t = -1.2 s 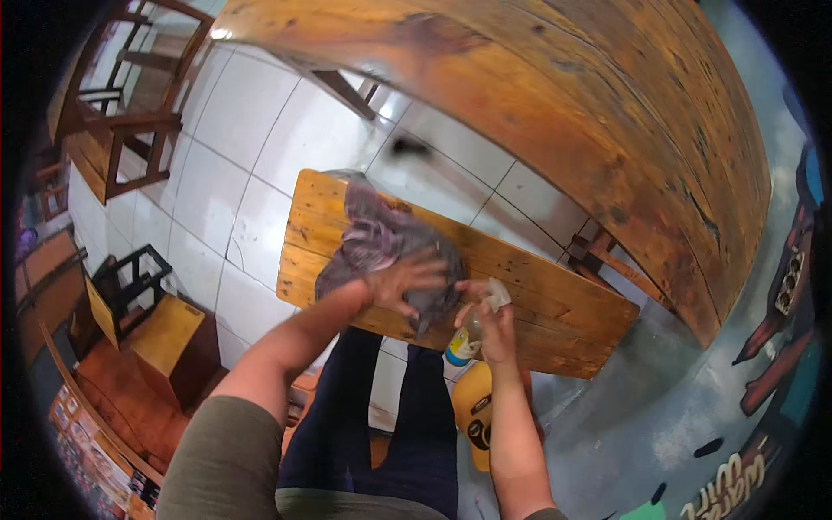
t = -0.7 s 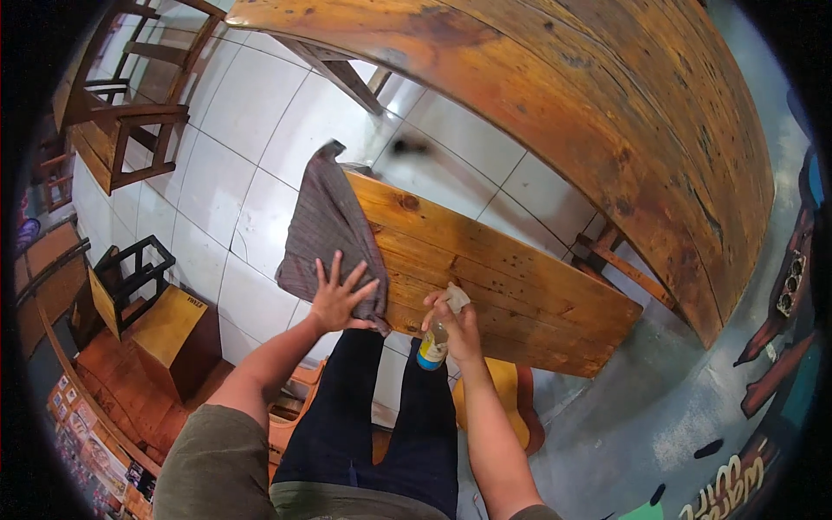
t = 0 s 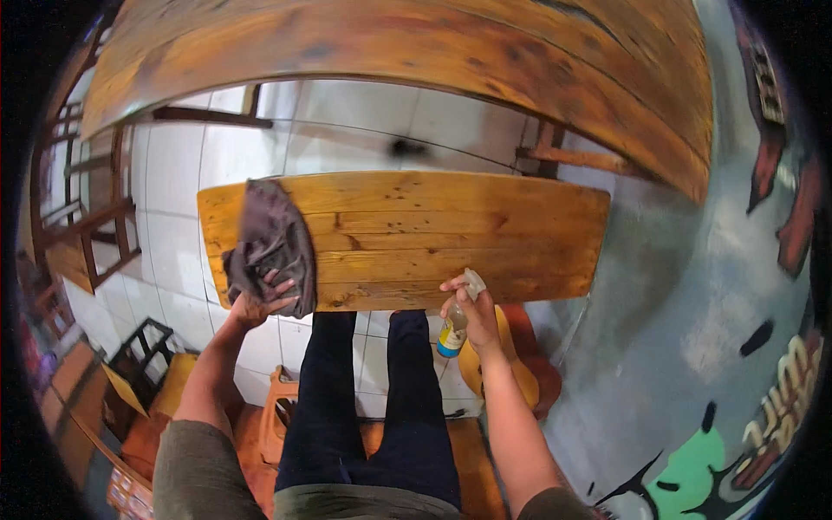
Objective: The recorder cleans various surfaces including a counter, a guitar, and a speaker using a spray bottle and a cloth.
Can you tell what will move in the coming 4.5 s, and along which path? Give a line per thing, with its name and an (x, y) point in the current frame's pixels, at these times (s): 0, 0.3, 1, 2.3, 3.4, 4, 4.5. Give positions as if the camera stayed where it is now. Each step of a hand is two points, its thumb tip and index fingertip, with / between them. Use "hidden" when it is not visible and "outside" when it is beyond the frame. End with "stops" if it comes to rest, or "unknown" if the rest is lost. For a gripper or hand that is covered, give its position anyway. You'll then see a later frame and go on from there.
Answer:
gray checked cloth: (270, 250) (328, 268) (257, 244) (86, 459) hidden hidden hidden
clear spray bottle with blue and yellow label: (456, 322) (473, 336) (510, 386) hidden hidden hidden hidden
left hand: (273, 306)/(295, 298) (353, 305)/(381, 296) (272, 248)/(275, 222) (105, 477)/(85, 451) unknown
right hand: (462, 287)/(454, 279) (485, 307)/(477, 297) (536, 356)/(527, 339) unknown

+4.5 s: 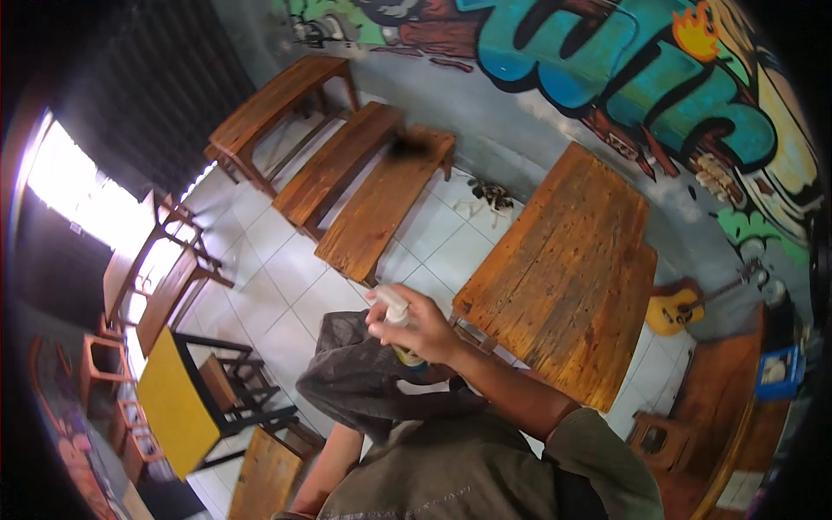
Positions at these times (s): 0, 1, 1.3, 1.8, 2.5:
gray checked cloth: (361, 377) (412, 233) (444, 191) (533, 202) (521, 274)
clear spray bottle with blue and yellow label: (403, 335) (487, 295) (488, 313) (493, 331) (553, 299)
left hand: (373, 360)/(375, 345) (412, 225)/(423, 235) (457, 186)/(467, 200) (493, 241)/(521, 233) (504, 274)/(527, 273)
right hand: (377, 332)/(365, 298) (509, 266)/(518, 258) (537, 305)/(533, 297) (530, 328)/(538, 334) (585, 305)/(587, 307)

